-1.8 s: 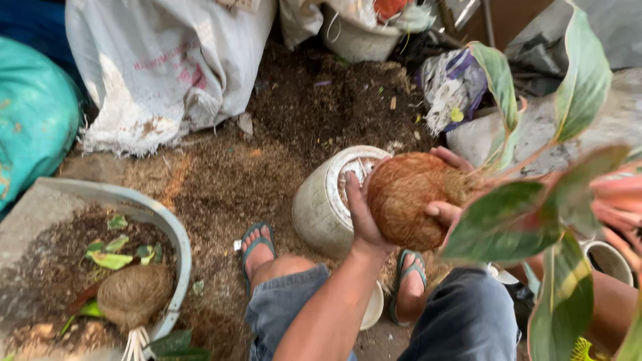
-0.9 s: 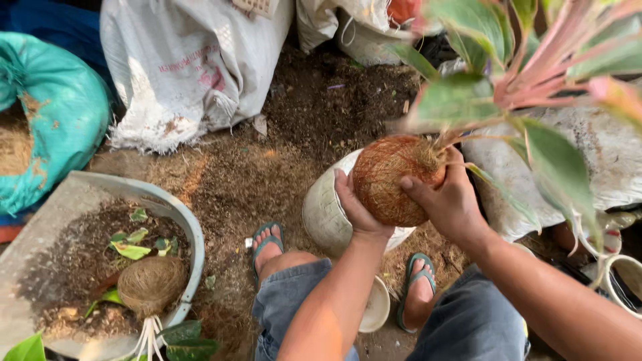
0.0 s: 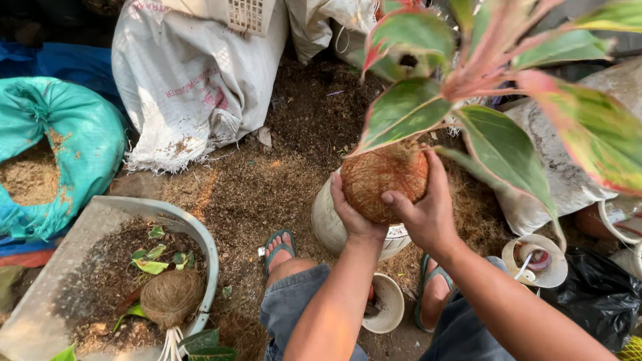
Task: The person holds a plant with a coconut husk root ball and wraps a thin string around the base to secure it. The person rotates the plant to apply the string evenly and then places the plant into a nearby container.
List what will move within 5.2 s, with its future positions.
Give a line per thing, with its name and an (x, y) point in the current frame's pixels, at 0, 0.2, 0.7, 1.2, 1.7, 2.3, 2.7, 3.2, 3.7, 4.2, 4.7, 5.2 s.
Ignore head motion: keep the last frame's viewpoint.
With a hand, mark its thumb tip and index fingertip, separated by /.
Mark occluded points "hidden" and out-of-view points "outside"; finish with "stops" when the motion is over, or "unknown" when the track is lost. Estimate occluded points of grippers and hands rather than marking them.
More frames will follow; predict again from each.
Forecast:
leafy plant with coconut husk root ball: (385, 180) (381, 175) (386, 174) (390, 182) (394, 179) (385, 188) (392, 181) (372, 184) (358, 174) (363, 171) (385, 180) (406, 186)
left hand: (329, 177)/(358, 155) (328, 177)/(358, 156) (331, 176)/(358, 157) (337, 173)/(373, 159) (330, 185)/(366, 160) (329, 179)/(359, 155) (324, 181)/(356, 154) (315, 178)/(341, 156) (314, 179)/(339, 153) (315, 176)/(341, 150) (326, 174)/(359, 153) (359, 180)/(366, 156)
right hand: (386, 193)/(419, 149) (384, 183)/(425, 148) (402, 189)/(425, 158) (452, 179)/(435, 160) (452, 169)/(429, 159) (387, 189)/(391, 154) (380, 179)/(405, 139) (359, 198)/(404, 138) (350, 210)/(405, 138) (353, 218)/(412, 147) (453, 157)/(427, 140) (454, 167)/(423, 159)

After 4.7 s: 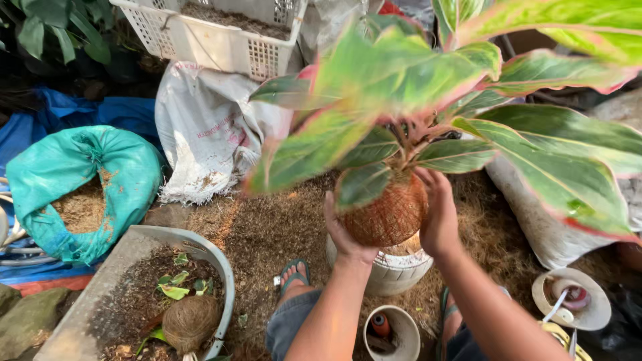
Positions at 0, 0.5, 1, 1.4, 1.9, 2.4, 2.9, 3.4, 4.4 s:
leafy plant with coconut husk root ball: (382, 204) (405, 210) (408, 225) (406, 225) (406, 219) (407, 214) (411, 222) stops
left hand: (326, 199)/(359, 179) (357, 204)/(366, 182) (346, 199)/(394, 191) (343, 201)/(383, 186) (364, 193)/(404, 185) (349, 203)/(383, 189) (346, 197)/(384, 193) (353, 198)/(384, 183) (365, 193)/(379, 184)
right hand: (444, 181)/(425, 166) (452, 191)/(422, 184) (450, 199)/(430, 195) (450, 204)/(424, 198) (457, 214)/(432, 199) (456, 190)/(433, 187) (455, 198)/(427, 193) (435, 235)/(446, 207) (449, 205)/(423, 200)

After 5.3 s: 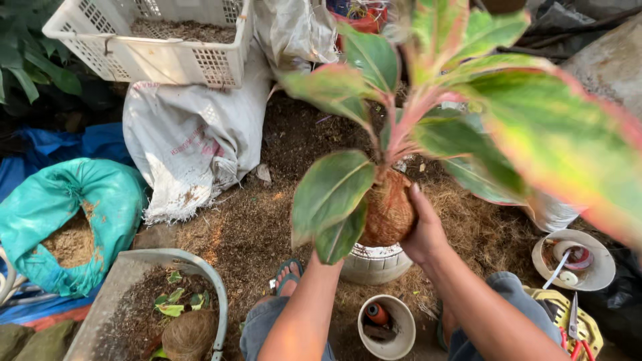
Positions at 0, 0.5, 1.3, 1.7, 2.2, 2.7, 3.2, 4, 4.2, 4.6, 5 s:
leafy plant with coconut husk root ball: (379, 205) (381, 207) (385, 202) (382, 212) (371, 204) (374, 197) (386, 187) (391, 195) (385, 199) (387, 216) (383, 210)
left hand: (326, 179)/(350, 176) (326, 178)/(350, 171) (356, 226)/(359, 185) (323, 183)/(347, 177) (313, 195)/(342, 173) (305, 199)/(335, 178) (322, 184)/(353, 163) (331, 188)/(353, 173) (334, 189)/(357, 173) (333, 180)/(369, 179) (321, 196)/(350, 178)
right hand: (419, 181)/(394, 175) (420, 173)/(394, 171) (423, 176)/(394, 180) (418, 173)/(396, 179) (414, 186)/(392, 179) (412, 191)/(406, 176) (440, 171)/(413, 162) (444, 172)/(401, 165) (440, 179)/(399, 170) (427, 194)/(398, 172) (427, 181)/(395, 180)

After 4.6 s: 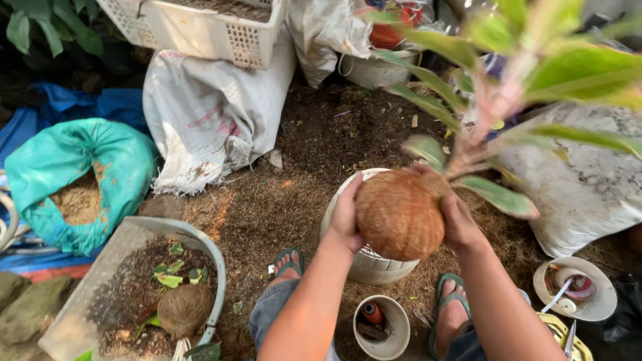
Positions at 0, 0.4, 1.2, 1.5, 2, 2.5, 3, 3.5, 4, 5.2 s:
leafy plant with coconut husk root ball: (401, 214) (398, 208) (403, 216) (402, 222) (406, 211) (399, 209) (400, 197) (400, 196) (398, 199) (414, 200)
left hand: (352, 171)/(387, 175) (338, 185)/(367, 171) (356, 176)/(384, 177) (363, 174)/(390, 175) (357, 201)/(369, 179) (344, 204)/(388, 189) (348, 179)/(402, 170) (334, 187)/(383, 172) (341, 185)/(389, 170) (375, 180)/(394, 174)
right hand: (448, 196)/(417, 172) (447, 184)/(412, 179) (441, 199)/(424, 180) (441, 199)/(420, 187) (454, 195)/(433, 191) (436, 195)/(433, 183) (420, 210)/(421, 170) (406, 200)/(424, 171) (417, 202)/(426, 169) (483, 190)/(451, 170)

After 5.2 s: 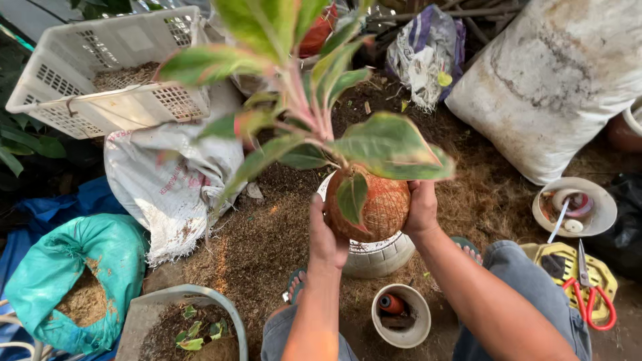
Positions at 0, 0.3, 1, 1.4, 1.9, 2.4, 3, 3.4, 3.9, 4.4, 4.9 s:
leafy plant with coconut husk root ball: (367, 201) (369, 209) (360, 208) (366, 211) (359, 209) (365, 209) (363, 207) (352, 209) (357, 209) stops
left hand: (319, 199)/(341, 183) (323, 200)/(342, 186) (303, 202)/(320, 193) (325, 203)/(334, 191) (331, 213)/(338, 200) (329, 203)/(341, 187) (320, 206)/(334, 189) (315, 203)/(332, 188) (312, 193)/(331, 176) (299, 197)/(333, 182) (316, 207)/(328, 187)
right hand: (426, 168)/(393, 158) (428, 161)/(387, 157) (388, 184)/(377, 178) (395, 189)/(378, 183) (387, 190)/(374, 181) (393, 173)/(373, 174) (393, 175)/(362, 179) (396, 174)/(367, 170) (392, 168)/(369, 168) (389, 172)/(369, 169) (391, 184)/(375, 175)

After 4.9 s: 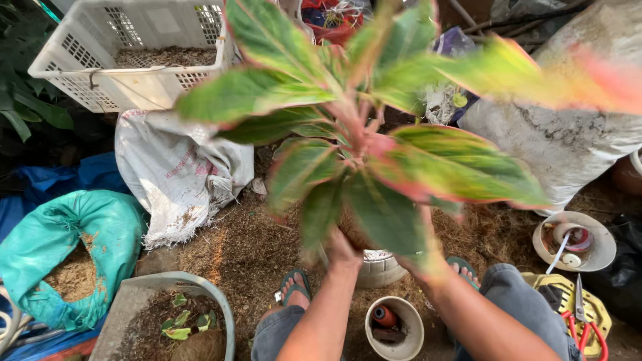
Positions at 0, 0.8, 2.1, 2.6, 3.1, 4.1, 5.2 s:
leafy plant with coconut husk root ball: (376, 209) (377, 201) (381, 188) (381, 200) (375, 194) (373, 193) (381, 183)
left hand: (334, 200)/(348, 183) (331, 187)/(358, 177) (346, 194)/(352, 171) (350, 187)/(358, 182) (327, 192)/(349, 174) (307, 196)/(341, 177) (303, 186)/(345, 169)
right hand: (410, 189)/(393, 178) (428, 168)/(392, 169) (417, 157)/(389, 160) (418, 160)/(400, 160) (424, 172)/(400, 162) (435, 168)/(395, 164) (417, 141)/(385, 150)

